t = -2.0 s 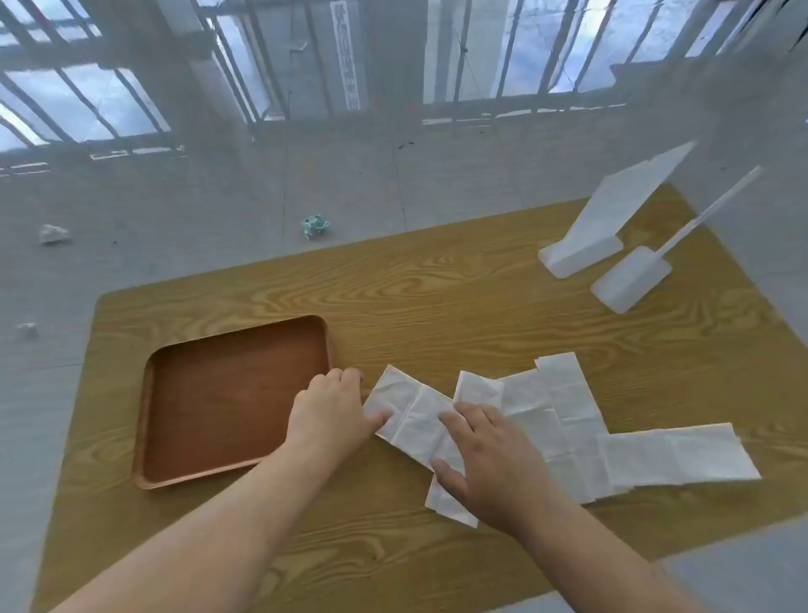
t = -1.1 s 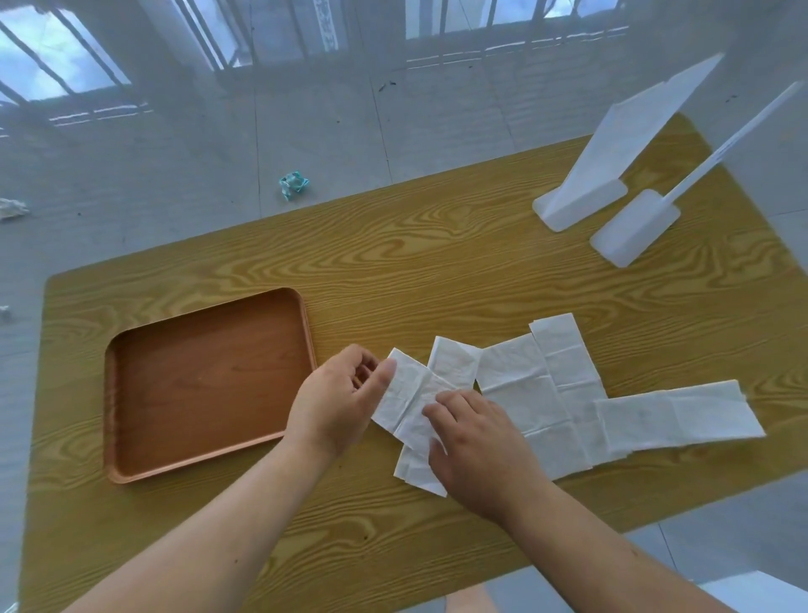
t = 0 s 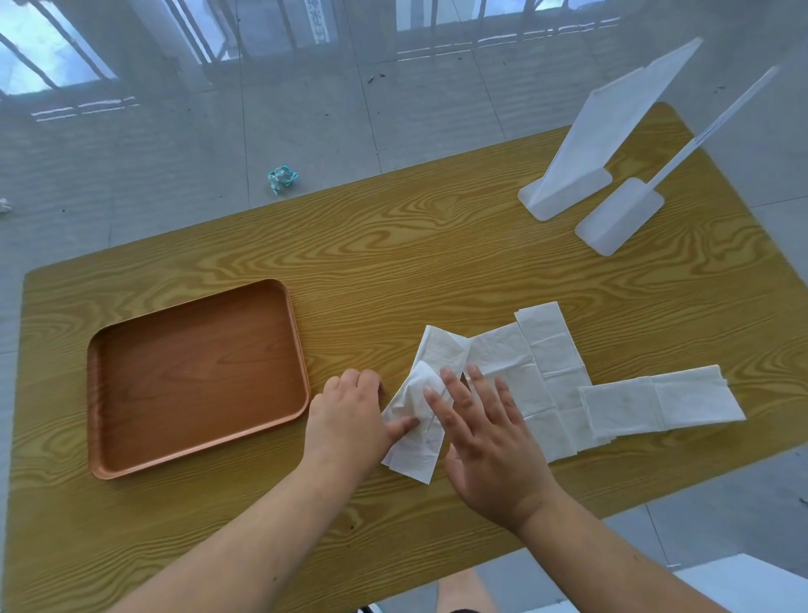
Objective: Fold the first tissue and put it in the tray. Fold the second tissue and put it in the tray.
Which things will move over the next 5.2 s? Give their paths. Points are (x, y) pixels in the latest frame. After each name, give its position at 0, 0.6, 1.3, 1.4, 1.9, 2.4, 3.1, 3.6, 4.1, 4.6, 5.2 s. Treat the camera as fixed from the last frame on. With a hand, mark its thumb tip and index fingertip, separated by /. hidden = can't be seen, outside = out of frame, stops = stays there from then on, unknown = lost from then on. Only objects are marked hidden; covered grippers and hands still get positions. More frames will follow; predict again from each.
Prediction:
white paper tissue: (422, 402) (424, 373) (217, 382) (209, 376) (203, 369) stops
white paper tissue: (423, 440) (423, 440) (423, 440) (423, 440) (423, 440) (390, 401) (401, 388) (402, 385) (407, 374) (421, 371) (295, 357)
left hand: (420, 411)/(382, 389) (399, 403)/(399, 373) (176, 376)/(171, 380) (168, 367)/(162, 374) (305, 437)/(310, 410) (363, 446)/(359, 422) (371, 407)/(354, 394) (367, 409)/(362, 400) (382, 333)/(376, 344) (406, 373)/(388, 360) (274, 364)/(278, 353)
right hand: (455, 442)/(432, 386) (437, 400)/(444, 322) (222, 375)/(222, 382) (214, 371)/(215, 380) (368, 400)/(371, 378) (428, 425)/(421, 392) (452, 423)/(449, 373) (446, 423)/(431, 375) (442, 427)/(431, 393) (443, 433)/(421, 378) (315, 364)/(311, 360)

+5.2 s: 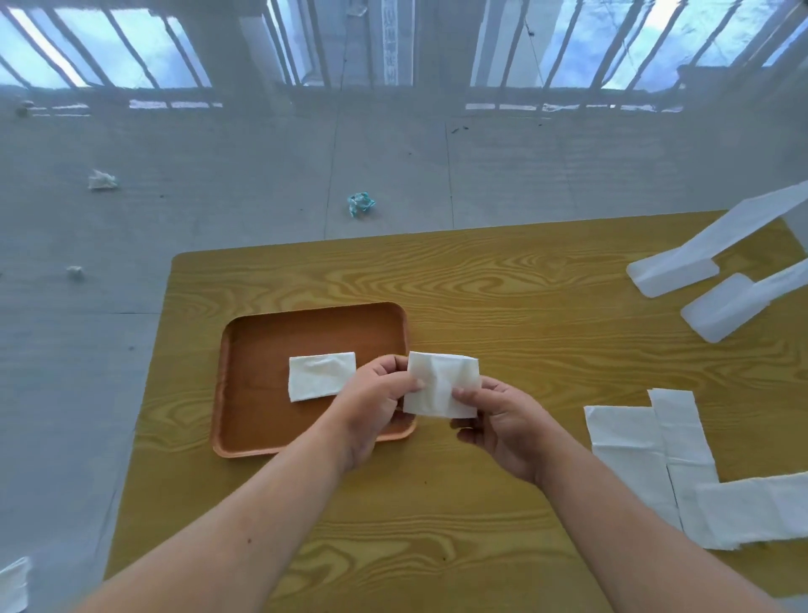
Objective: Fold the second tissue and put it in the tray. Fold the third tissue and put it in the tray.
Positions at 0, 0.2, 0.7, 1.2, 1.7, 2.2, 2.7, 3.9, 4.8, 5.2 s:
white paper tissue: (442, 384) (366, 383) (340, 371) (322, 374) stops
white paper tissue: (634, 464) (634, 464) (634, 464) (649, 468) (505, 433) (512, 450) (512, 443) (519, 432) (520, 433) (523, 449)
left hand: (425, 387)/(427, 378) (333, 375)/(332, 380) (357, 400)/(346, 372) (489, 465)/(492, 423) (495, 442)/(478, 412) (487, 428)/(477, 420) (493, 402)/(467, 373) (525, 405)/(487, 401) (504, 414)/(510, 398) (527, 452)/(496, 416)
right hand: (453, 394)/(445, 389) (377, 394)/(376, 393) (409, 407)/(416, 404) (572, 469)/(598, 435) (529, 482)/(514, 447) (539, 493)/(522, 461) (533, 507)/(516, 470) (548, 500)/(530, 459) (535, 507)/(519, 460) (561, 484)/(547, 443)

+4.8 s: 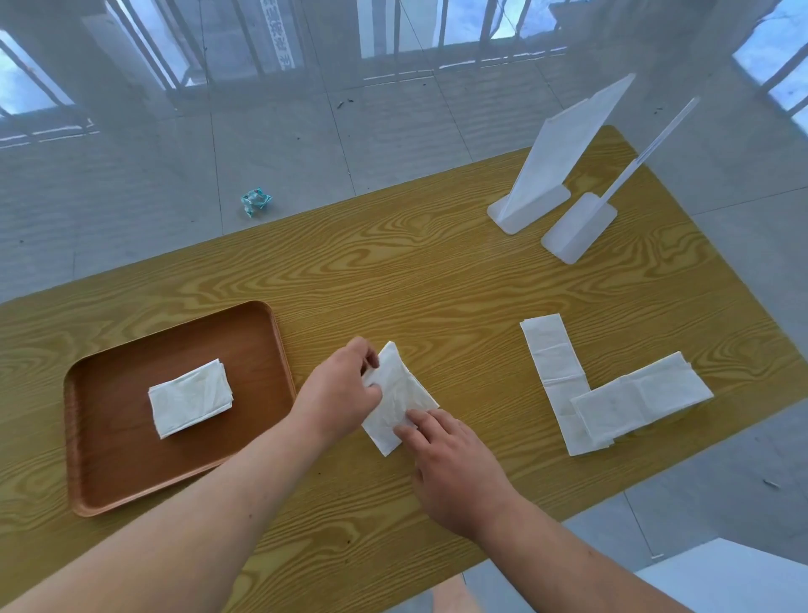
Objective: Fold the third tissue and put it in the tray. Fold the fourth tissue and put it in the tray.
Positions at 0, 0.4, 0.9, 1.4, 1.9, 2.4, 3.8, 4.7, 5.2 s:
white paper tissue: (396, 398) (401, 413) (404, 413) (255, 392) (181, 400) (189, 398) stops
white paper tissue: (563, 382) (563, 382) (563, 382) (563, 382) (563, 382) (563, 382) (401, 373) (425, 377) (408, 360)
left hand: (375, 384)/(375, 368) (403, 414)/(373, 388) (391, 419)/(389, 400) (229, 400)/(232, 403) (153, 404)/(134, 407) (346, 437)/(338, 375) (357, 359)/(349, 330) (403, 396)/(403, 371) (409, 380)/(393, 363)
right hand: (418, 465)/(400, 424) (434, 437)/(418, 400) (414, 427)/(417, 367) (277, 397)/(267, 392) (210, 390)/(222, 396) (453, 380)/(486, 335) (438, 442)/(424, 396) (445, 449)/(424, 411) (440, 442)/(421, 404)

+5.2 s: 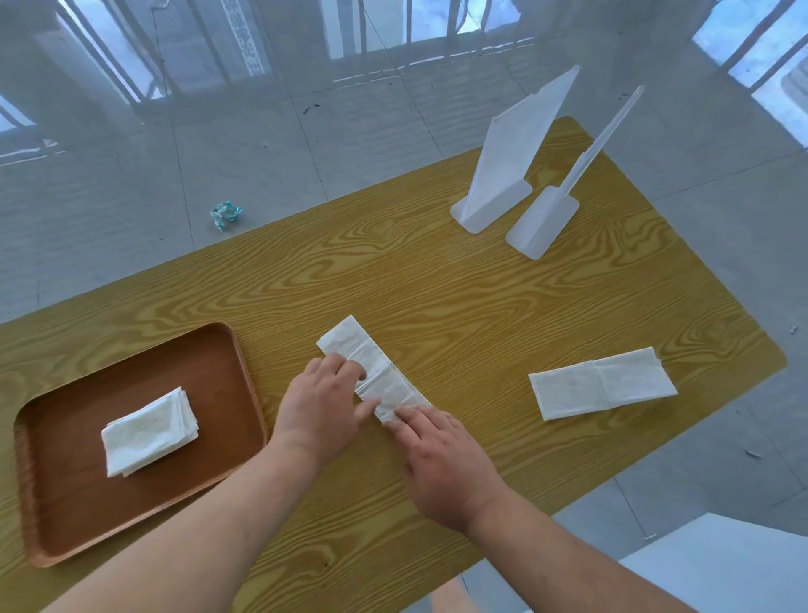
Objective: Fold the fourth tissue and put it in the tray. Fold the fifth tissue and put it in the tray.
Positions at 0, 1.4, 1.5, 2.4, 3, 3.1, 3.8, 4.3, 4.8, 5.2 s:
white paper tissue: (375, 372) (379, 380) (369, 378) (183, 418) (150, 430) stops
white paper tissue: (602, 383) (602, 383) (602, 383) (602, 383) (602, 383) (605, 384) (394, 386) (362, 377) (355, 382) (377, 376)
left hand: (376, 393)/(360, 376) (354, 382)/(349, 382) (338, 382)/(332, 380) (139, 443)/(101, 429) (374, 436)/(353, 362) (387, 435)/(365, 360) (338, 402)/(312, 383) (345, 395)/(315, 378) (327, 369)/(281, 358) (368, 378)/(354, 367)
right hand: (410, 455)/(390, 416) (389, 393)/(412, 352) (368, 381)/(374, 369) (179, 416)/(205, 427) (489, 392)/(537, 351) (485, 397)/(533, 357) (394, 420)/(387, 384) (395, 433)/(379, 393) (397, 441)/(379, 400) (396, 437)/(375, 391)

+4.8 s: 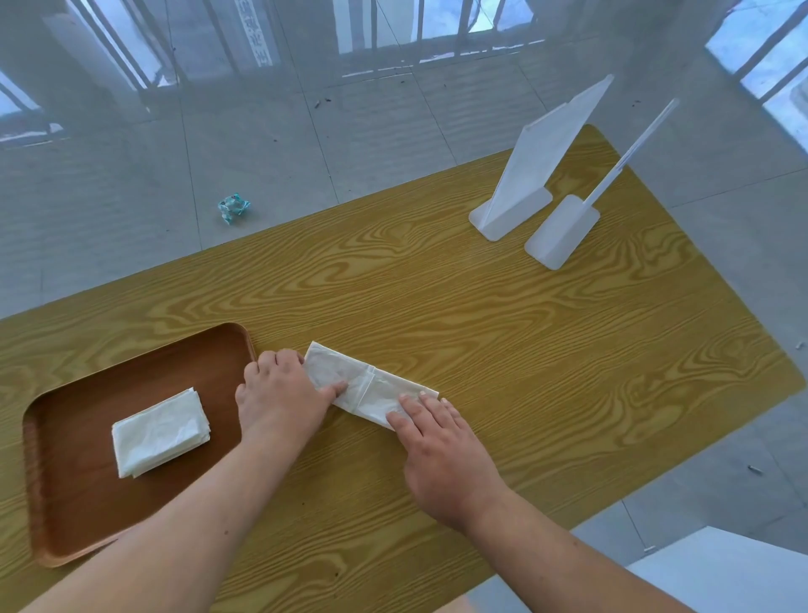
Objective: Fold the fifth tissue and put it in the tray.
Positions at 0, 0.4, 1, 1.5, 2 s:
white paper tissue: (366, 387) (389, 382) (396, 394) (386, 380) (245, 410)
left hand: (343, 375)/(296, 361) (387, 388)/(373, 376) (382, 399)/(372, 384) (347, 390)/(343, 371) (128, 428)/(131, 454)
right hand: (413, 451)/(395, 409) (412, 447)/(391, 400) (414, 454)/(392, 399) (374, 382)/(381, 370) (201, 419)/(217, 430)

